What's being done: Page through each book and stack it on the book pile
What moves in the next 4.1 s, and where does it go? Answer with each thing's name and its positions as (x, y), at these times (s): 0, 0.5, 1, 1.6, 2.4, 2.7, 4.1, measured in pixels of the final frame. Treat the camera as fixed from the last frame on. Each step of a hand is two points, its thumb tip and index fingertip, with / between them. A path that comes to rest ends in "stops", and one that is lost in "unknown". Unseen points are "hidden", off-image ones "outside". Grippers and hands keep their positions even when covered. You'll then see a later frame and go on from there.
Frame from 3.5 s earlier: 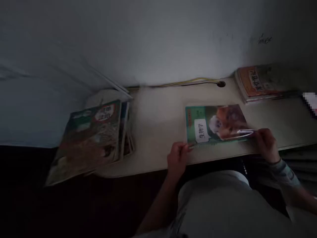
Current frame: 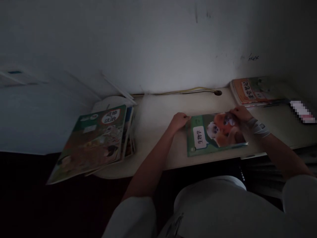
green biology textbook with monkeys on the cover: (216, 133) (216, 133) (216, 134) (213, 133) (224, 153) (228, 147) (263, 94)
left hand: (192, 117)/(187, 122) (210, 114)/(208, 118) (212, 113)/(210, 117) (212, 116)/(211, 116) (219, 128)/(215, 128) (215, 122)/(213, 127) (272, 69)/(265, 80)
right hand: (229, 110)/(234, 116) (229, 111)/(232, 117) (214, 112)/(216, 114) (214, 135)/(214, 132) (228, 173)/(225, 166) (230, 165)/(228, 156) (296, 97)/(300, 93)

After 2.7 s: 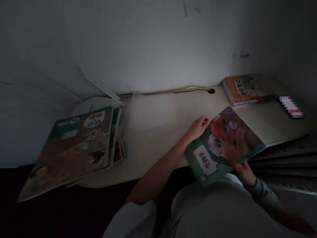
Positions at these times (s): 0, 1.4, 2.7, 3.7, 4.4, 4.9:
green biology textbook with monkeys on the cover: (224, 145) (258, 90) (247, 87) stops
clear plastic book cover: hidden hidden hidden (177, 124) (174, 125) (200, 127)
left hand: (210, 121)/(209, 125) (263, 66)/(258, 77) (245, 100)/(245, 91) (173, 134)/(165, 125) (133, 138)/(148, 128) (149, 156)/(142, 150)
right hand: (227, 162)/(224, 153) (286, 93)/(289, 89) (257, 73)/(254, 74) (207, 127)/(204, 119) (203, 138)/(197, 127) (229, 140)/(222, 133)

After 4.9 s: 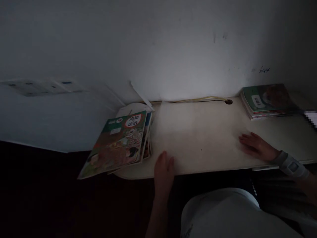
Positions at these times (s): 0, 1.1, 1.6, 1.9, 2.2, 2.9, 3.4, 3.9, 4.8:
green and brown illustrated textbook: (117, 142) (117, 142) (114, 144) (104, 136) (147, 118) (216, 134) (216, 135) (222, 135) (207, 137)
clear plastic book cover: (218, 136) (212, 138) stops
left hand: (172, 157)/(166, 151) (201, 137)/(198, 126) (142, 138)/(140, 137) (97, 128)/(98, 133) (129, 112)/(133, 120) (214, 130)/(215, 133) (214, 131)/(215, 133) (214, 131)/(215, 134) (186, 137)/(186, 140)
right hand: (246, 152)/(238, 143) (229, 137)/(226, 127) (229, 137)/(226, 127) (228, 137)/(226, 127) (227, 137)/(225, 126) (227, 137)/(225, 125) (231, 132)/(229, 118) (233, 130)/(230, 117) unknown

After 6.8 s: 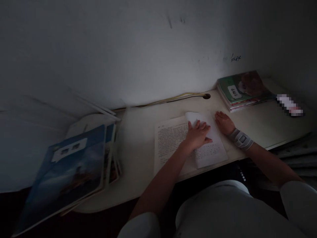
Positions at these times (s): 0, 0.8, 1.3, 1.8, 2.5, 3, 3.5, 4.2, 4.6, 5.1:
green and brown illustrated textbook: (188, 144) (191, 144) (190, 141) (187, 143) (187, 143) (189, 143) (192, 139) (195, 141) stops
clear plastic book cover: (215, 139) (218, 140) (223, 135) (217, 138) (219, 138) (222, 136) (223, 133) (226, 135) stops
left hand: (212, 141)/(210, 127) (211, 126)/(209, 114) (213, 126)/(209, 112) (211, 151)/(210, 141) (209, 156)/(210, 144) (213, 143)/(214, 133) (206, 114)/(198, 105) (207, 115)/(205, 112) (198, 108)/(200, 108) (203, 106)/(202, 102)
right hand: (217, 120)/(214, 115) (213, 141)/(212, 127) (212, 153)/(208, 139) (218, 148)/(220, 133) (227, 139)/(223, 133) (230, 136)/(227, 129) (221, 129)/(221, 119) (218, 125)/(219, 115) stops

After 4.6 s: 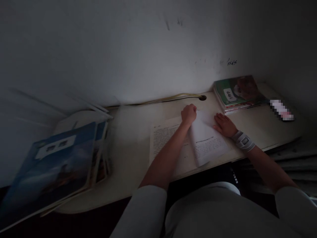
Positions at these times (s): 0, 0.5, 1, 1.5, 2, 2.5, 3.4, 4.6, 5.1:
green and brown illustrated textbook: (189, 142) (190, 142) (192, 139) (188, 142) (189, 140) (189, 142) (196, 138) (193, 136) (195, 129)
clear plastic book cover: (219, 137) (221, 136) (221, 133) (222, 134) (223, 132) (223, 131) (225, 128) (194, 139) (196, 133)
left hand: (193, 109)/(195, 109) (198, 107)/(197, 103) (210, 137)/(199, 123) (207, 143)/(198, 127) (215, 146)/(206, 127) (215, 153)/(220, 144) (209, 126)/(205, 113) (167, 124)/(164, 129) (168, 140)/(166, 131)
right hand: (212, 126)/(214, 118) (214, 125)/(215, 116) (216, 123)/(216, 115) (219, 135)/(217, 123) (227, 125)/(228, 118) (227, 127)/(229, 131) (226, 129)/(229, 129) (217, 120)/(220, 118) (223, 108)/(226, 111)

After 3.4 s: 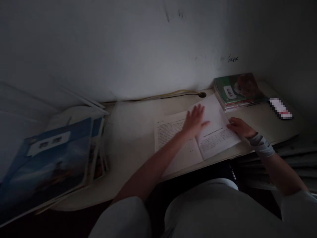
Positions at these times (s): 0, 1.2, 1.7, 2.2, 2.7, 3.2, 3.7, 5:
green and brown illustrated textbook: (195, 136) (193, 133) (195, 126) (195, 135) (196, 137) (196, 133) (194, 132) (193, 132)
clear plastic book cover: (224, 126) (194, 136) (196, 131) (197, 142) (198, 142) (198, 138) (196, 137) (196, 136)
left hand: (209, 124)/(205, 110) (166, 121)/(163, 126) (168, 137)/(166, 128) (168, 142)/(157, 131) (194, 129)/(184, 117) (186, 155)/(183, 141) (203, 178)/(208, 162) (196, 182)/(204, 172)
right hand: (225, 127)/(229, 126) (217, 117)/(220, 116) (223, 105)/(226, 109) (212, 112)/(214, 110) (195, 127)/(195, 114) (216, 119)/(218, 120) (215, 115)/(216, 118) (209, 108)/(209, 107)

